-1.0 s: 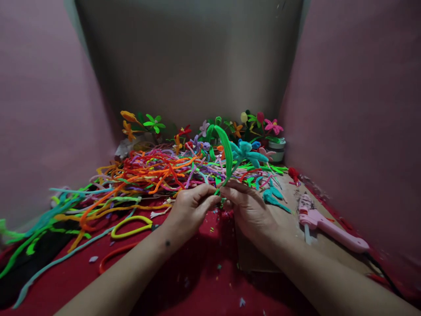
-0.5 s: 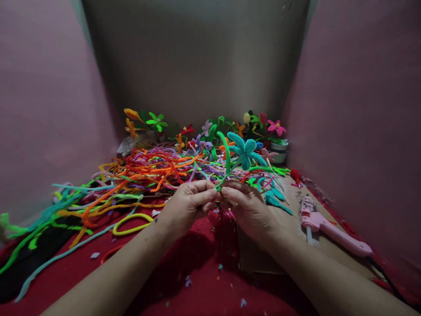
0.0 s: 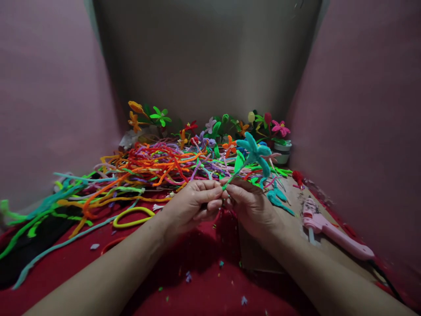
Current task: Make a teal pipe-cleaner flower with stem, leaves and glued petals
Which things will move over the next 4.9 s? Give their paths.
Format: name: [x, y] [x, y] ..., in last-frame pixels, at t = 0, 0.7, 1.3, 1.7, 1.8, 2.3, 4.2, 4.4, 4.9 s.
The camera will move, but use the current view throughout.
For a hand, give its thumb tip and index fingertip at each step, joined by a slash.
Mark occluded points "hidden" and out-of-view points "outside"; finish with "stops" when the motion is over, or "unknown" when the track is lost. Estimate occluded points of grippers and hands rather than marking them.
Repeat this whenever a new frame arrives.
teal pipe-cleaner flower with green leaf and stem: [245, 162] [250, 168] [253, 167] [250, 170] [250, 170] [247, 164] [247, 162] [248, 164] [251, 166]
left hand: [224, 189]/[224, 200] [225, 189]/[224, 201] [226, 193]/[228, 206] [225, 199]/[222, 195] [221, 200]/[218, 203] [227, 188]/[223, 200] [225, 189]/[223, 199] [226, 191]/[224, 204] [218, 194]/[217, 204]

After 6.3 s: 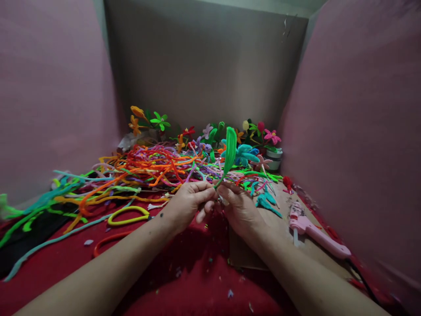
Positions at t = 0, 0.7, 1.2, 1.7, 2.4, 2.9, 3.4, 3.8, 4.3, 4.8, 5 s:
teal pipe-cleaner flower with green leaf and stem: [235, 160] [234, 160] [236, 160] [222, 167] [220, 174] [216, 174] [214, 175] [217, 170] [210, 173] [211, 172] [214, 170]
small roll of tape: hidden hidden hidden hidden hidden hidden [218, 207] [216, 210] [214, 215] stops
left hand: [218, 189]/[216, 200] [214, 191]/[218, 195] [215, 192]/[218, 203] [219, 190]/[213, 192] [218, 196]/[214, 196] [216, 198]/[214, 204] [214, 197]/[214, 204] [217, 198]/[211, 198] [212, 197]/[204, 206] [211, 197]/[211, 202] [214, 197]/[209, 195]
right hand: [219, 188]/[217, 193] [219, 191]/[215, 185] [219, 190]/[214, 189] [211, 199]/[211, 203] [206, 201]/[205, 207] [205, 213]/[206, 219] [203, 219]/[194, 222] [206, 206]/[205, 217] [208, 205]/[203, 226] [207, 209]/[198, 217] [210, 205]/[201, 211]

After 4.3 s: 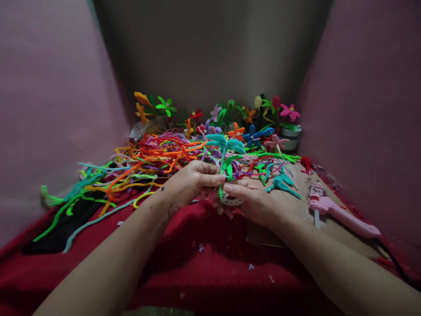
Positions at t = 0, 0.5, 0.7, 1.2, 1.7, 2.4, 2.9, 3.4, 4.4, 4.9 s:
left hand: [228, 180]/[220, 190] [227, 180]/[227, 186] [230, 181]/[224, 179] [227, 182]/[217, 189] [231, 179]/[222, 184] [232, 179]/[225, 182] [227, 179]/[223, 187] [232, 179]/[225, 181] [229, 175]/[222, 180] [227, 178]/[231, 182]
right hand: [224, 188]/[220, 208] [223, 193]/[215, 200] [226, 188]/[217, 194] [222, 192]/[212, 205] [225, 186]/[224, 202] [223, 185]/[221, 198] [226, 190]/[214, 202] [223, 186]/[214, 197] [229, 177]/[215, 196] [222, 187]/[222, 215]

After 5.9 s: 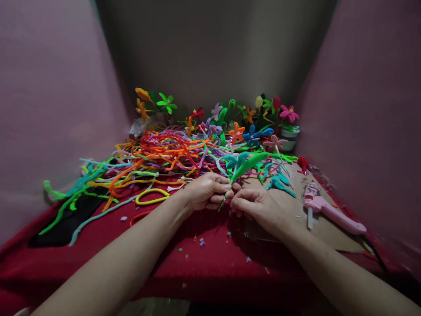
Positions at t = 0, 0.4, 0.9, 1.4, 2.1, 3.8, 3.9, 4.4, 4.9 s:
teal pipe-cleaner flower with green leaf and stem: [239, 170] [251, 180] [247, 184] [247, 184] [248, 184] [247, 181] [247, 182] [254, 180] [238, 181]
small roll of tape: hidden hidden hidden hidden hidden [257, 210] [257, 210] [259, 209] [251, 190]
scissors with red and yellow handles: [156, 205] [156, 205] hidden hidden [210, 262] [180, 215] [176, 215] stops
left hand: [235, 191]/[237, 192] [242, 198]/[235, 206] unknown
right hand: [234, 202]/[235, 214] [237, 209]/[239, 223] [239, 207]/[241, 222] [240, 205]/[240, 217] [241, 205]/[239, 217] [249, 199]/[244, 210] [249, 199]/[244, 209] [250, 198]/[244, 208] [243, 179]/[236, 181]

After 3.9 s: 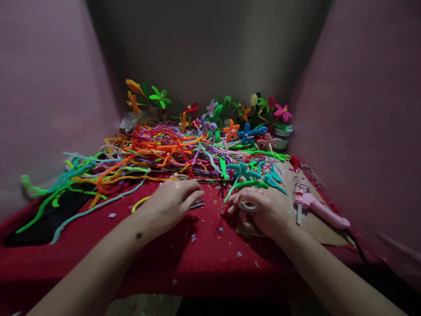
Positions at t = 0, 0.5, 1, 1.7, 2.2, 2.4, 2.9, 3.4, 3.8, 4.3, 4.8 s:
teal pipe-cleaner flower with green leaf and stem: [239, 179] [246, 177] [230, 178] [237, 170] stops
small roll of tape: [249, 206] [250, 206] [242, 186] [246, 184] [248, 189] [249, 193] [245, 200] [247, 199] [247, 200] [247, 199] [246, 194]
left hand: [202, 196]/[197, 204] [221, 198]/[217, 205] [232, 168]/[230, 180] [230, 179]/[231, 174] [240, 189]/[243, 186] [242, 194]/[245, 193] [245, 195]/[238, 199] [244, 199]/[243, 202] [248, 198]/[246, 205] [245, 200]/[246, 207] [244, 200]/[245, 211]
right hand: [241, 195]/[236, 206] [241, 195]/[235, 204] [235, 176]/[228, 178] [243, 170]/[236, 164] [249, 171]/[231, 167] [248, 172]/[229, 170] [241, 179]/[227, 175] [244, 175]/[227, 174] [240, 178]/[226, 176] [241, 177]/[225, 177] [237, 178]/[224, 178]

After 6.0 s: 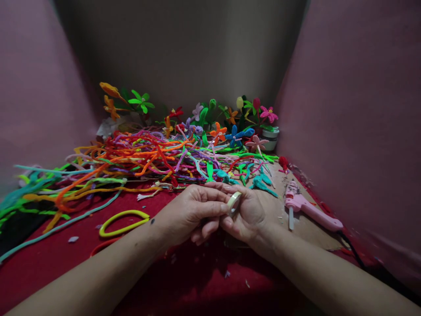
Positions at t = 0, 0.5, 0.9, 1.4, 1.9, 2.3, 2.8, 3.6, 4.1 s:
left hand: [231, 205]/[232, 220] [231, 207]/[231, 222] [230, 210]/[231, 223] [230, 211]/[234, 223] [232, 203]/[232, 224] [231, 209]/[234, 222] [234, 204]/[232, 222] [231, 197]/[235, 218] [231, 209]/[236, 208]
right hand: [224, 189]/[210, 184] [225, 189]/[210, 184] [225, 189]/[209, 184] [227, 189]/[212, 183] [226, 190]/[211, 183] [225, 189]/[210, 184] [227, 191]/[214, 181] [228, 187]/[215, 182] [228, 188]/[222, 188]

